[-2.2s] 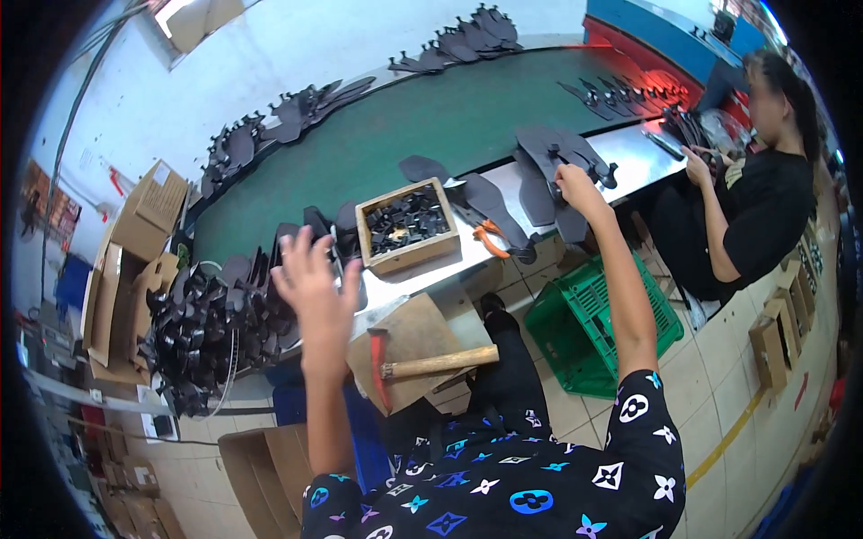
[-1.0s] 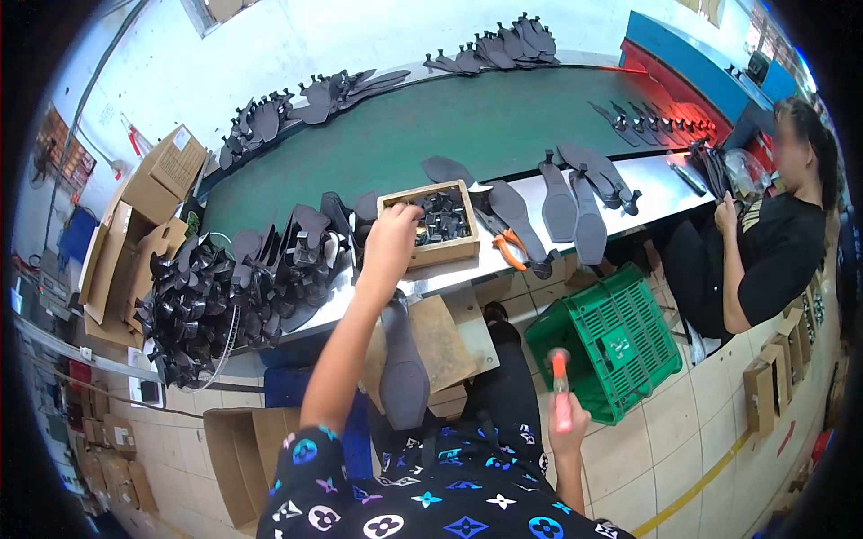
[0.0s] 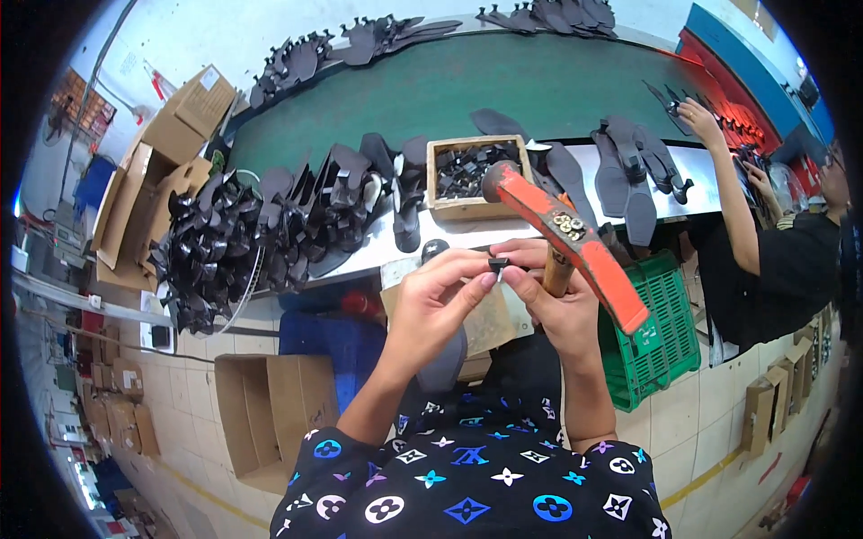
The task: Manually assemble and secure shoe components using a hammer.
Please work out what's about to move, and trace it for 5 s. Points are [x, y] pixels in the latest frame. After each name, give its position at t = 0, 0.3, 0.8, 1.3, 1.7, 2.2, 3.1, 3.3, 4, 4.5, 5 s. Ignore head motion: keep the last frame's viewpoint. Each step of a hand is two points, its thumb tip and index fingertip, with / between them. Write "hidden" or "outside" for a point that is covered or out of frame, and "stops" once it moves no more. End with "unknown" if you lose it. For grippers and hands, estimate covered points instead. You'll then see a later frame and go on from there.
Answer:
red-headed hammer with wooden handle: [561, 249] [527, 256] [509, 243] [477, 261] [467, 268] [494, 283] [582, 249] [476, 281] [475, 334] stops
black heeled shoe sole: [442, 353] [442, 353] [436, 320] [450, 339] [452, 343] [453, 342] [450, 350] [452, 426] [462, 518] [470, 491] [460, 375]
small black heel tip: [498, 264] [464, 276] [457, 272] [443, 272] [443, 272] [443, 273] [448, 287] [446, 365] [497, 487] [477, 439] [446, 295]
left hand: [489, 280]/[494, 267] [457, 286]/[457, 270] [441, 265]/[422, 237] [442, 284]/[436, 264] [441, 281]/[437, 261] [441, 283]/[441, 264] [446, 305]/[447, 283] [444, 392]/[457, 386] [469, 497]/[480, 497] [468, 469]/[470, 465] [447, 318]/[445, 294]
right hand: [510, 272]/[508, 254] [470, 282]/[473, 272] [462, 278]/[465, 269] [460, 281]/[457, 265] [462, 281]/[455, 265] [483, 312]/[485, 289] [523, 301]/[527, 276] [480, 317]/[473, 288] [495, 510]/[488, 459] [503, 440]/[462, 386] [459, 362]/[442, 362]

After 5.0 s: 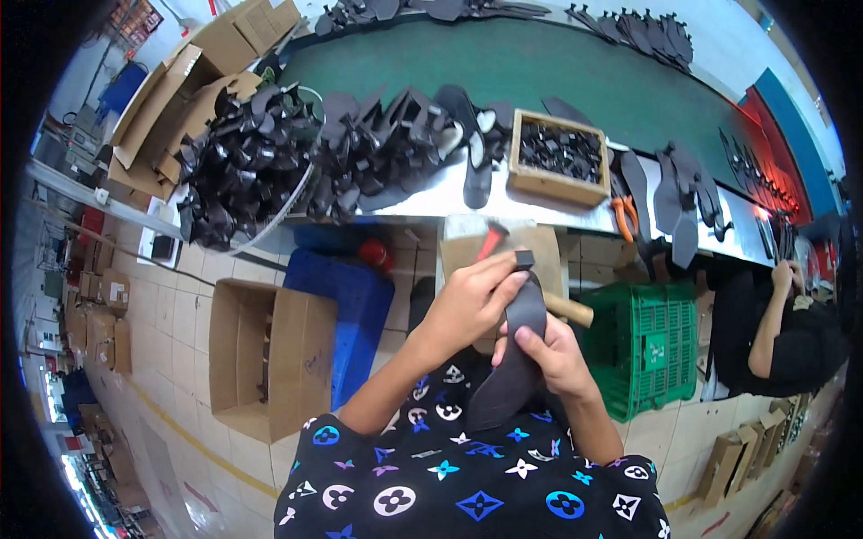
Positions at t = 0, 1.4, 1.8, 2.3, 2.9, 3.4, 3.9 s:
black heeled shoe sole: [519, 344] [481, 197] [467, 191] [455, 182] hidden hidden hidden
large bunch of black shoe soles: [384, 148] [419, 152] [419, 159] [404, 155] [403, 157] [401, 122] [236, 44]
left hand: [521, 282]/[520, 258] [382, 150]/[371, 138] [384, 155]/[359, 172] [372, 132]/[364, 160] [354, 158]/[362, 167] [362, 128]/[360, 126] [183, 67]/[201, 76]
right hand: [527, 329]/[502, 327] [493, 154]/[508, 177] [474, 148]/[497, 159] [460, 126]/[459, 147] [425, 134]/[462, 133] [439, 123]/[462, 133] [292, 19]/[310, 22]

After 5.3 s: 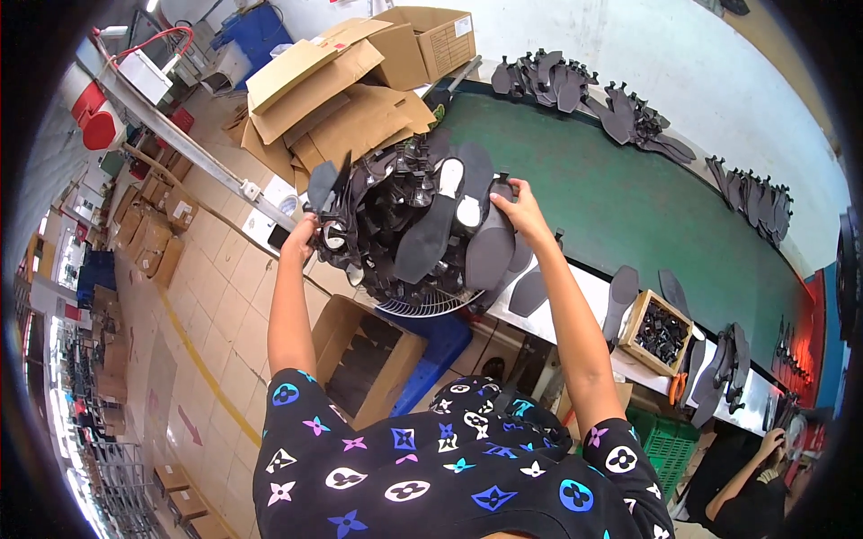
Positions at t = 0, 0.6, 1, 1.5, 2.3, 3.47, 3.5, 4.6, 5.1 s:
black heeled shoe sole: [492, 243] [514, 243] [484, 265] [457, 295] [435, 292] [438, 300] [440, 300] hidden hidden
black heeled shoe sole: hidden hidden hidden hidden hidden hidden hidden [438, 139] [421, 158]
left hand: [322, 219]/[327, 215] [316, 241]/[322, 233] [323, 227]/[335, 230] [331, 235]/[344, 236] [328, 233]/[340, 230] [326, 256]/[334, 256] [325, 255]/[333, 255] [421, 129]/[420, 135] [414, 174]/[403, 174]
right hand: [493, 194]/[511, 183] [548, 201]/[553, 197] [530, 263]/[534, 264] [496, 286]/[498, 294] [464, 292]/[477, 286] [478, 310]/[478, 304] [481, 309]/[481, 304] [559, 285]/[563, 276] [554, 288]/[561, 279]

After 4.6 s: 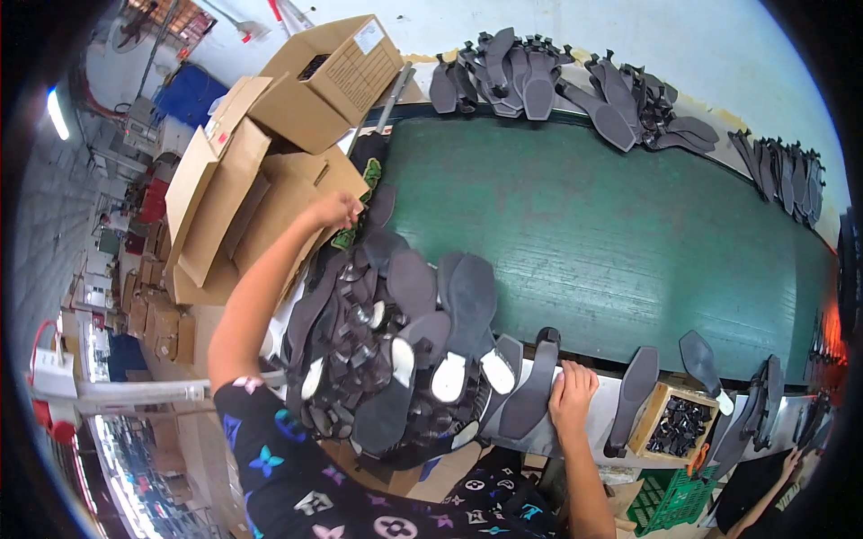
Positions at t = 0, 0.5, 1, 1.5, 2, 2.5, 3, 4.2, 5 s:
black heeled shoe sole: [379, 213] [376, 220] [362, 209] [256, 235] [306, 320] [316, 298] hidden hidden hidden
left hand: [353, 210]/[356, 214] [373, 246]/[361, 246] [355, 210]/[352, 218] [247, 195]/[256, 209] [310, 289]/[308, 283] [305, 288]/[315, 285] [466, 448]/[478, 427] [500, 361]/[506, 349] [662, 427]/[674, 412]
right hand: [561, 377]/[565, 364] [555, 383]/[563, 369] [558, 378]/[564, 365] [559, 372]/[565, 359] [542, 334]/[554, 326] [495, 348]/[539, 317] [540, 370]/[553, 337] [572, 467]/[578, 452] [697, 473]/[709, 464]

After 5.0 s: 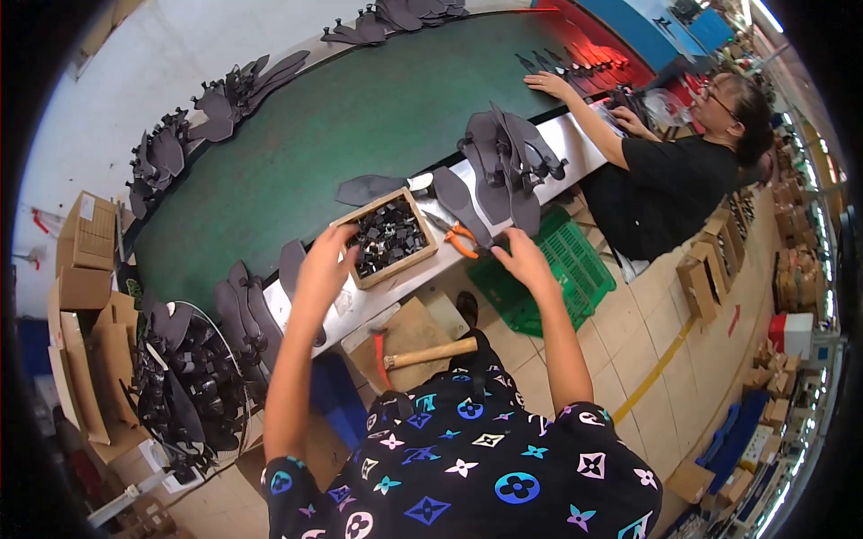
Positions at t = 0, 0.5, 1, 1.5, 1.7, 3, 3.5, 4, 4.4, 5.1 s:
black shoe sole with white heel patch: [378, 189] [385, 161] [255, 305] [266, 294] hidden hidden hidden hidden hidden hidden
black heeled shoe sole: [461, 205] [480, 196] [329, 222] [255, 313] [254, 311] hidden hidden hidden hidden hidden
small bunch of black shoe soles: [510, 162] [510, 162] [510, 162] [510, 162] [510, 162] [506, 161] [494, 170] [501, 168] [498, 172] [289, 292]
left hand: [354, 251]/[350, 233] [393, 170]/[386, 146] [271, 329]/[245, 336] [276, 362]/[263, 357] [309, 332]/[298, 320] [478, 163]/[457, 155] [479, 178]/[444, 176] [494, 165]/[482, 164] [487, 158]/[483, 156] [254, 322]/[236, 323]
right hand: [498, 248]/[507, 233] [498, 243]/[495, 235] [364, 289]/[362, 269] [299, 348]/[290, 330] [414, 255]/[410, 243] [607, 129]/[595, 132] [562, 147]/[563, 144] [507, 158]/[515, 153] [510, 165]/[508, 153] [286, 301]/[290, 297]

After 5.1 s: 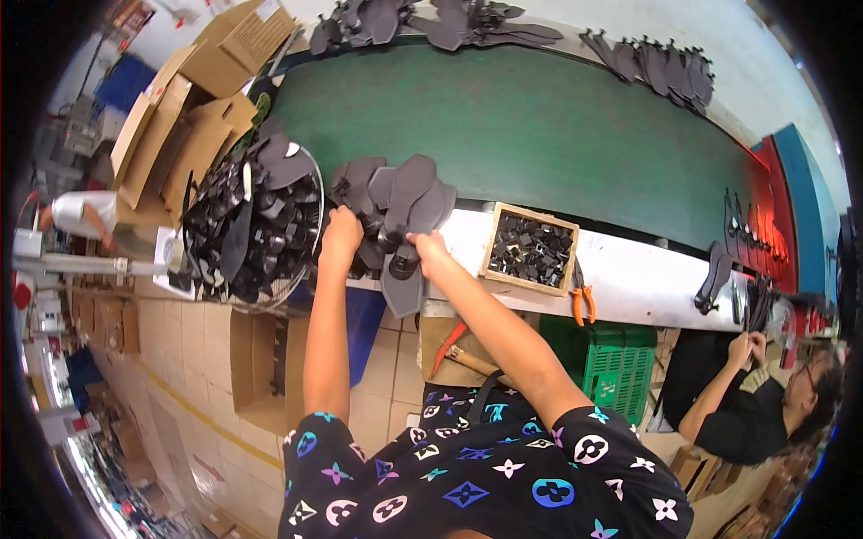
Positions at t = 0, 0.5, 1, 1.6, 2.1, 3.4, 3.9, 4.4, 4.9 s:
pair of black heeled shoe soles: [713, 276] [713, 276] [711, 274] [643, 261] stops
left hand: [359, 220]/[341, 207] [356, 239]/[344, 219] [385, 329]/[374, 313] [425, 327]/[423, 302] [485, 526]/[528, 525] [382, 428]/[395, 427] [376, 416]/[390, 406] [378, 418]/[395, 409] [377, 411]/[388, 406]
right hand: [402, 226]/[406, 225] [647, 264]/[656, 255] [701, 289]/[706, 294] [625, 294]/[630, 289] [627, 362]/[629, 344] [516, 432]/[507, 413] [514, 429]/[502, 401] [515, 428]/[504, 403] [504, 415]/[495, 399]

